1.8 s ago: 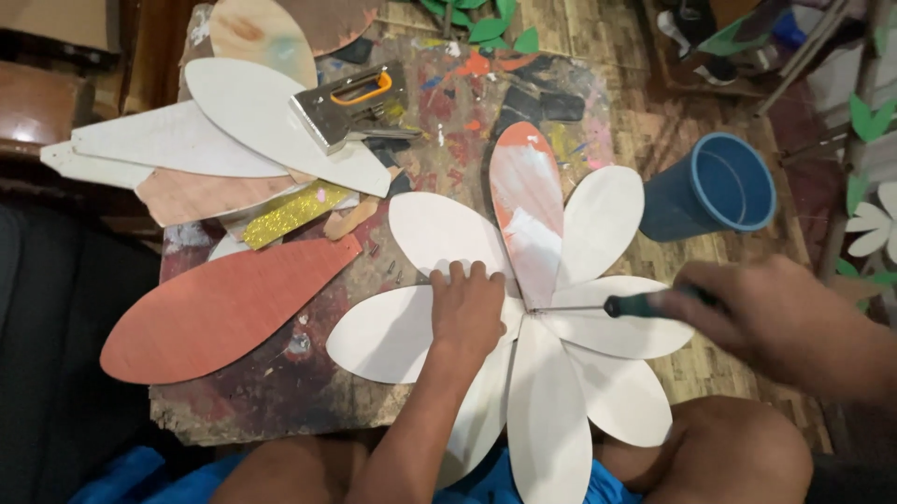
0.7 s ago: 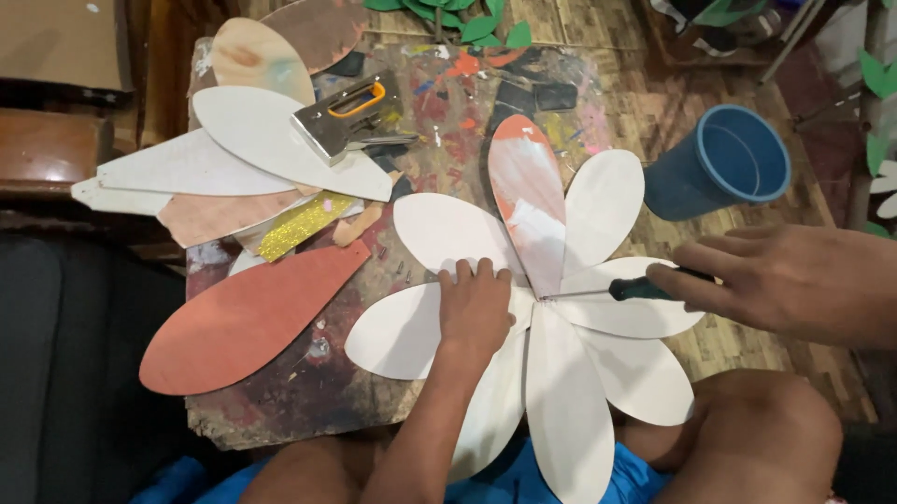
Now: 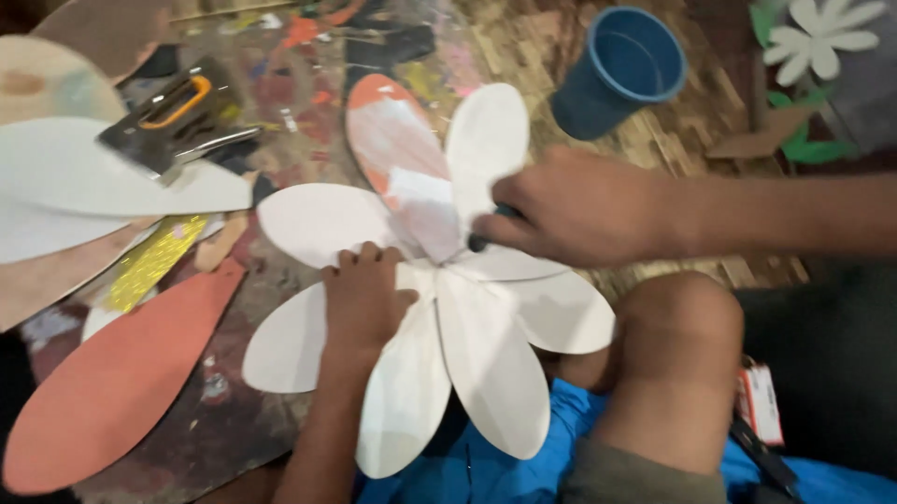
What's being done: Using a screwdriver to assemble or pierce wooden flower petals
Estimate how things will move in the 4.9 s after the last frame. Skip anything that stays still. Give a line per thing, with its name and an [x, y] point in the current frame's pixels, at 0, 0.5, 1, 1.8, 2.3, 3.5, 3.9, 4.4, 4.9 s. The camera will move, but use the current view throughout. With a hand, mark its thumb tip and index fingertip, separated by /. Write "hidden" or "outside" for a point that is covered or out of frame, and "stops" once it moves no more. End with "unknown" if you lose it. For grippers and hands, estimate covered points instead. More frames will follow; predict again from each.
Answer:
green-handled screwdriver: [481, 239] [500, 241] [500, 244] [502, 243] [490, 247] [470, 245] [492, 228] [489, 248] [476, 245]
right hand: [490, 228]/[536, 228] [550, 225]/[523, 210] [517, 253]/[516, 215] [511, 236]/[556, 239] [512, 248]/[552, 226] [549, 221]/[482, 213] [523, 204]/[558, 213] [549, 231]/[533, 225] [528, 227]/[486, 211]

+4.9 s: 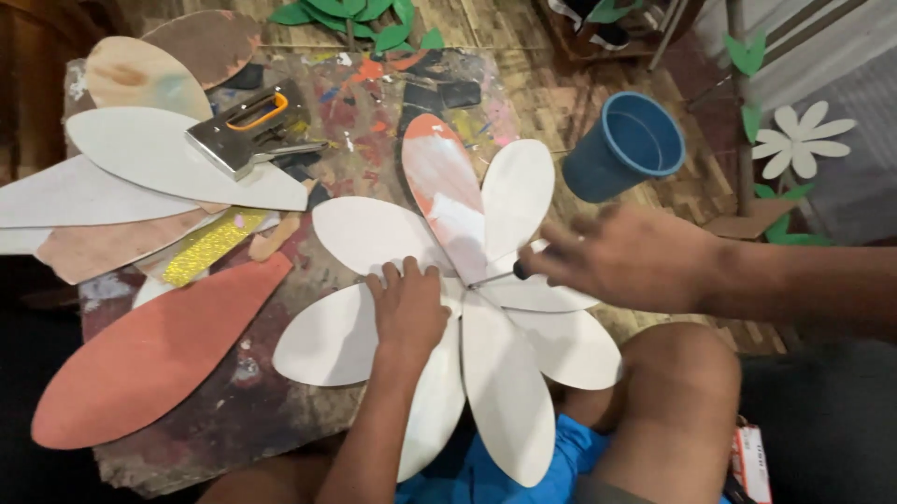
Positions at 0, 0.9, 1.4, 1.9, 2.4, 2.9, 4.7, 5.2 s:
green-handled screwdriver: [523, 270] [531, 283] [564, 287] [603, 326] [620, 285] [620, 285] [652, 235] [668, 283]
large white wooden flower with one orange petal: [467, 290] [465, 292] [451, 278] [451, 254] [450, 249] [455, 246] hidden [692, 235]
left hand: [441, 309]/[428, 284] [438, 302]/[426, 281] [417, 286]/[399, 267] [423, 259]/[398, 242] [418, 247]/[411, 242] [423, 242]/[414, 233] unknown
right hand: [570, 260]/[536, 241] [527, 296]/[559, 294] [586, 293]/[567, 283] [610, 328]/[590, 332] [621, 300]/[603, 300] [624, 296]/[605, 298] [645, 308]/[628, 301] [684, 274]/[674, 270]

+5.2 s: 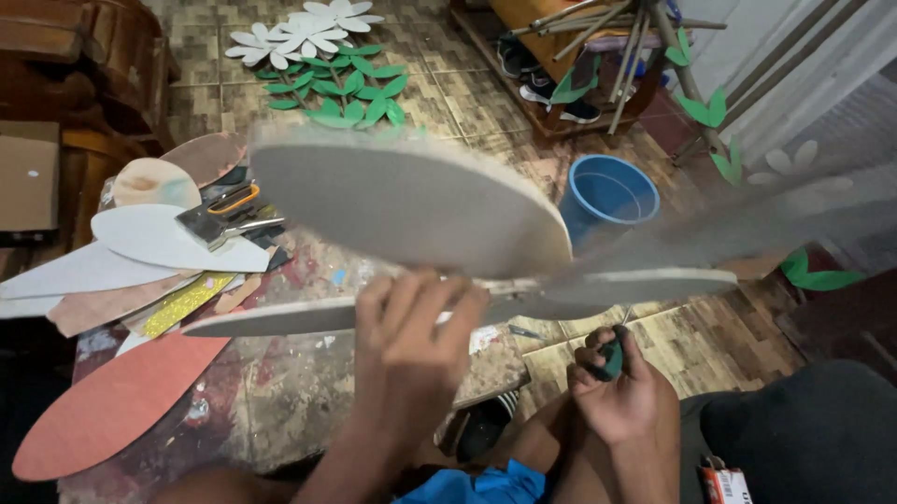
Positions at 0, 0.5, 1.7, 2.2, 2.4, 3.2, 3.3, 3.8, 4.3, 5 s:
green-handled screwdriver: [615, 347] [596, 394] [475, 348] [461, 354] [451, 348] [402, 337] [409, 333] [390, 345] [439, 348] [449, 365]
large white wooden flower with one orange petal: [516, 291] [415, 275] [403, 376] [405, 382] [404, 381] [402, 385] [402, 384] [403, 388] stops
left hand: [461, 299]/[475, 286] [356, 282]/[347, 284] [364, 374]/[355, 375] [367, 380]/[363, 375] [367, 379]/[362, 376] [419, 414]/[403, 357] stops
right hand: [632, 336]/[615, 332] [585, 415]/[599, 371] [497, 348]/[512, 319] [479, 353]/[495, 325] [460, 351]/[477, 313] [422, 327]/[431, 302] [423, 325]/[449, 296] [416, 324]/[399, 316] [449, 340]/[479, 325] [452, 376]/[459, 366]

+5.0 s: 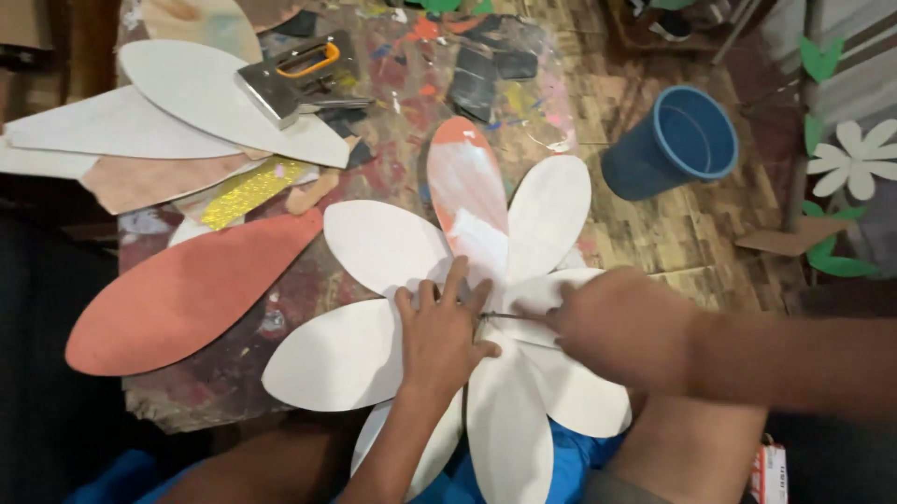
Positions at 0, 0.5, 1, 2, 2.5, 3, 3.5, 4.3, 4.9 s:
green-handled screwdriver: [554, 321] [551, 315] [523, 316] [555, 324] [556, 318] [573, 327] [575, 329] [581, 329] [546, 314]
right hand: [560, 336]/[562, 323] [550, 306]/[542, 327] [557, 341]/[533, 315] [556, 353]/[571, 328] [611, 332]/[576, 298] [616, 344]/[600, 316] [632, 343]/[596, 309] [616, 340]/[613, 321] [598, 295]/[568, 285]

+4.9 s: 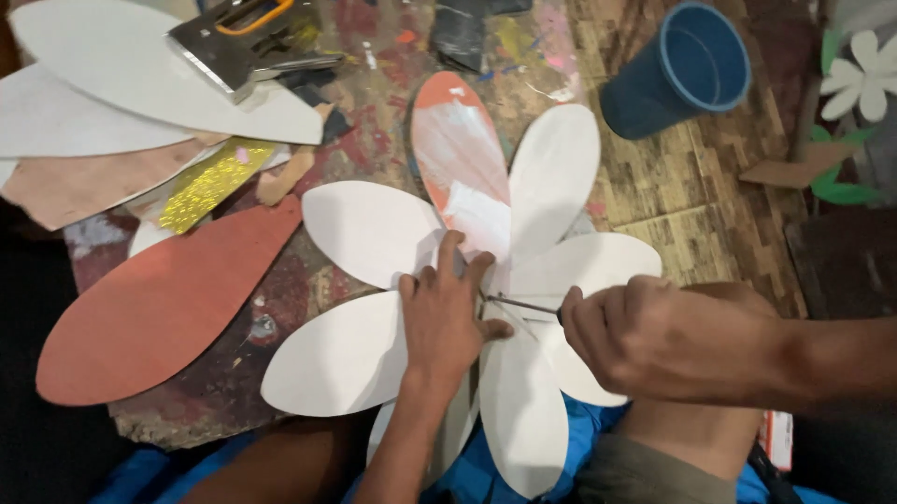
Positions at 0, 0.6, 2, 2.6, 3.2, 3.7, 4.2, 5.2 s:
green-handled screwdriver: [563, 314] [561, 304] [576, 307] [551, 296] [571, 287] [583, 293] [569, 311] [536, 311]
right hand: [627, 292]/[591, 280] [593, 356]/[575, 292] [620, 342]/[654, 319] [622, 296]/[585, 268] [645, 320]/[591, 268] [629, 331]/[667, 302] [633, 320]/[580, 296] [569, 318]/[584, 304]

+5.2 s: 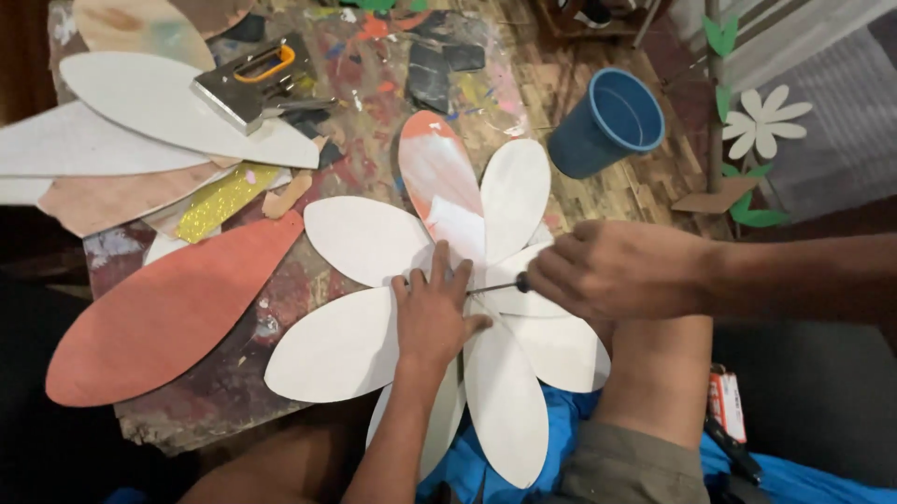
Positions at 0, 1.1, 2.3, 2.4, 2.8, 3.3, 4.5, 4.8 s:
green-handled screwdriver: [524, 281] [534, 279] [517, 267] [527, 269] [653, 245] [648, 203] [628, 217] [629, 219]
large white wooden flower with one orange petal: [468, 294] [465, 285] [462, 284] [464, 288] [484, 285] [437, 258] [425, 220] [431, 223]
left hand: [491, 320]/[466, 263] [486, 315]/[465, 260] [483, 307]/[451, 256] [488, 312]/[457, 263] [432, 305]/[413, 275] [360, 344]/[280, 339] [318, 298]/[308, 315] [325, 292]/[295, 295]
right hand: [551, 282]/[561, 270] [559, 291]/[558, 265] [525, 250]/[532, 270] [546, 261]/[542, 274] [682, 251]/[663, 265] [662, 204]/[649, 204] [642, 227]/[622, 229] [646, 230]/[625, 232]

